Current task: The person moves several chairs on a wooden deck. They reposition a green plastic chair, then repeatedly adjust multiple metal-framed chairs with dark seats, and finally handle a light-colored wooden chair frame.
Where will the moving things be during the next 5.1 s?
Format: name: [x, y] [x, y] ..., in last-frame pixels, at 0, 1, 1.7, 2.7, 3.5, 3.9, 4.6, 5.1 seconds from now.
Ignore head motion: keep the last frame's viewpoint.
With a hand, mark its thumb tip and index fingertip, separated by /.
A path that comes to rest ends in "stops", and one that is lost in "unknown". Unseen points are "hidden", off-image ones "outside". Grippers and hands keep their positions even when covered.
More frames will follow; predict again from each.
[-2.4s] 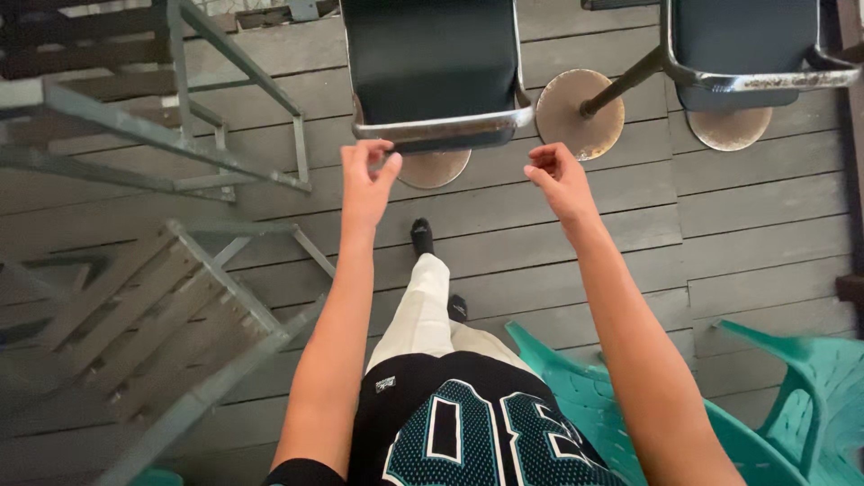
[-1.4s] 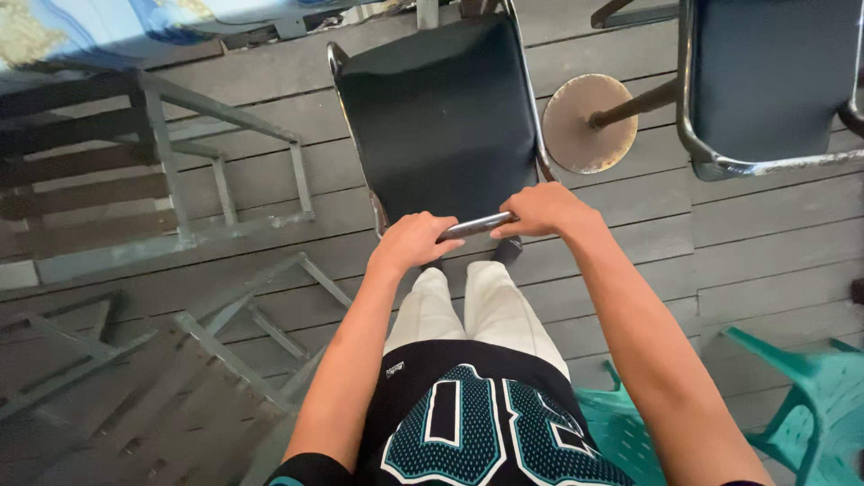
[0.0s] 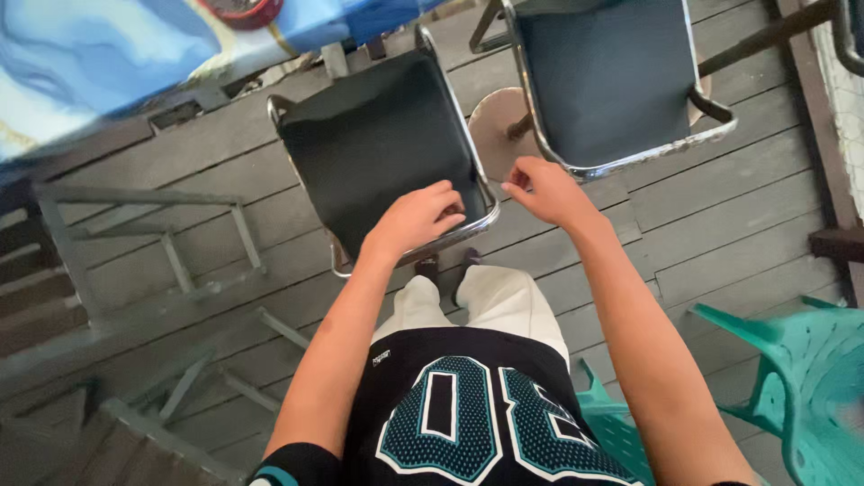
black padded chair with chrome frame: [607, 81] [578, 85] [633, 69] [592, 79] [624, 58] [617, 30] stops
left hand: [460, 220]/[455, 213] [667, 156]/[659, 146] [712, 148]/[720, 131] [696, 160]/[692, 148] [601, 242]/[601, 226] [413, 353]/[407, 344] [187, 388]/[179, 381] [32, 397]/[30, 392]
right hand: [504, 189]/[516, 185] [678, 157]/[698, 141] [720, 153]/[743, 142] [705, 154]/[729, 140] [639, 165]/[649, 143] [430, 289]/[428, 275] [201, 329]/[198, 317] [90, 324]/[82, 312]

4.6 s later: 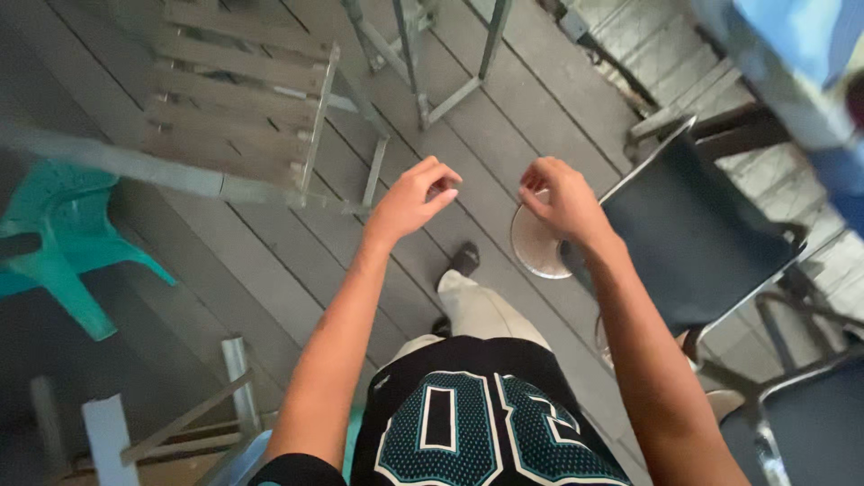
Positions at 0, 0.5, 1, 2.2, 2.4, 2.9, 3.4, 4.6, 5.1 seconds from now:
wooden slatted chair with grey frame: [425, 40] [425, 40] [425, 40] [469, 4] [493, 33] [512, 57] [501, 60] stops
left hand: [454, 193]/[457, 183] [408, 53]/[409, 48] outside outside outside outside outside outside outside
right hand: [520, 191]/[527, 182] [485, 80]/[491, 67] outside outside outside [494, 56]/[500, 29] [469, 81]/[474, 54] [463, 102]/[487, 67] [461, 101]/[483, 65]

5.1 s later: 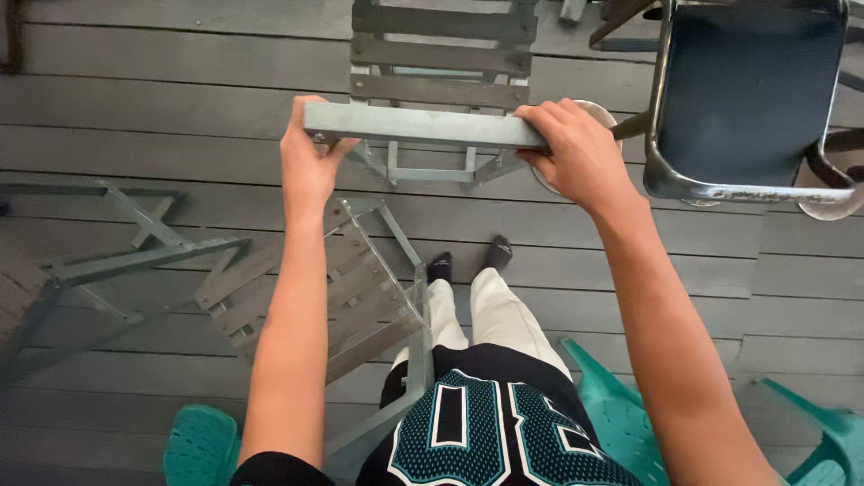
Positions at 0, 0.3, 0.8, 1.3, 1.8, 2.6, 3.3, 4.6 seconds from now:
wooden slatted chair with grey frame: [440, 61] [441, 69] [448, 80] stops
wooden slatted chair with grey frame: [324, 300] [324, 300] [324, 300] [324, 300] [287, 305] [254, 300] [189, 216] [159, 60]
left hand: [360, 136]/[329, 110] [363, 145]/[317, 102] [335, 274]/[308, 219] [298, 384]/[297, 371] [304, 451]/[287, 425] [252, 448]/[237, 423] [162, 337]/[142, 329] [56, 164]/[39, 147]
right hand: [520, 157]/[520, 116] [511, 177]/[512, 114] [414, 276]/[403, 261] [348, 431]/[340, 384] [367, 414]/[340, 391] [321, 411]/[299, 383] [235, 297]/[221, 280] [150, 162]/[132, 128]

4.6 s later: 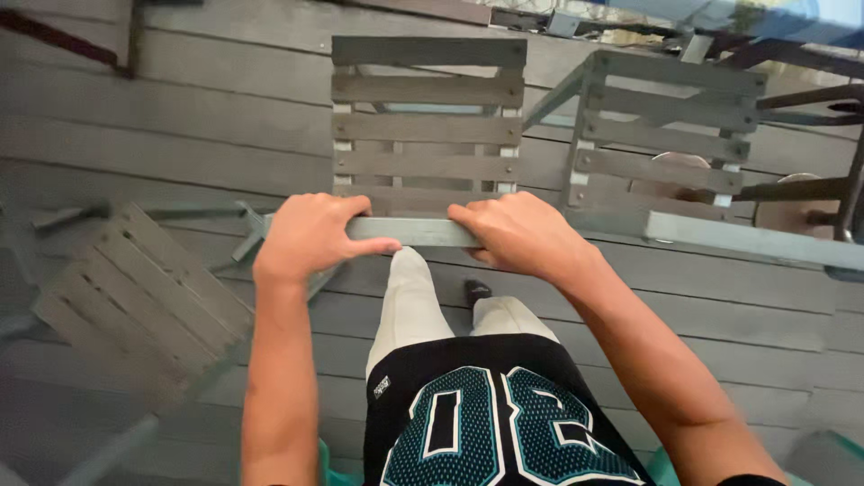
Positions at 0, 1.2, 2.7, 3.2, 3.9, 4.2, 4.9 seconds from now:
wooden slatted chair with grey frame: [427, 128] [411, 118] [392, 115] [405, 115] [406, 111] [414, 116] [411, 96]
left hand: [398, 251]/[355, 224] [340, 224]/[301, 186] [325, 231]/[311, 197] [333, 221]/[319, 193] [351, 223]/[339, 192] [350, 216]/[334, 190] [342, 212]/[332, 164]
right hand: [480, 252]/[467, 218] [405, 237]/[413, 207] [418, 231]/[424, 204] [420, 238]/[431, 216] [437, 224]/[445, 204] [434, 223]/[443, 205] [428, 214]/[427, 172]

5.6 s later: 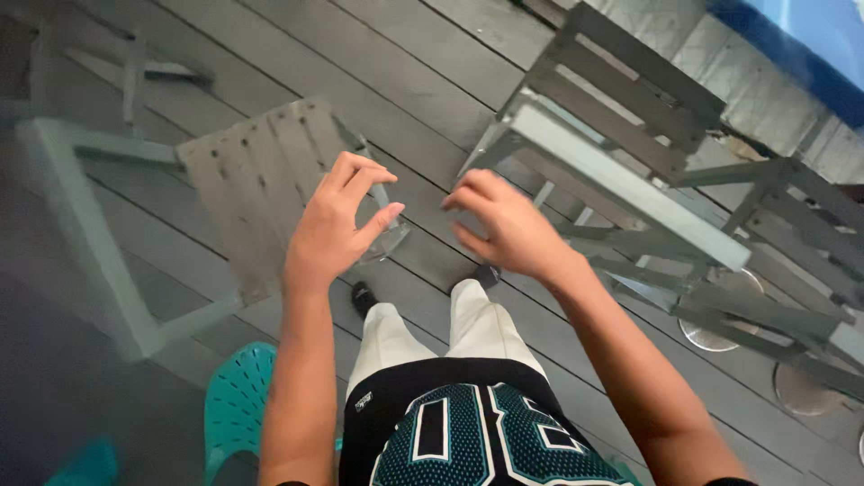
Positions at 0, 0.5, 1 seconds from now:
left hand: [402, 207]/[391, 179] [224, 308]/[214, 276] [147, 259]/[144, 247]
right hand: [454, 232]/[449, 207] [255, 289]/[255, 268] [169, 287]/[177, 257]

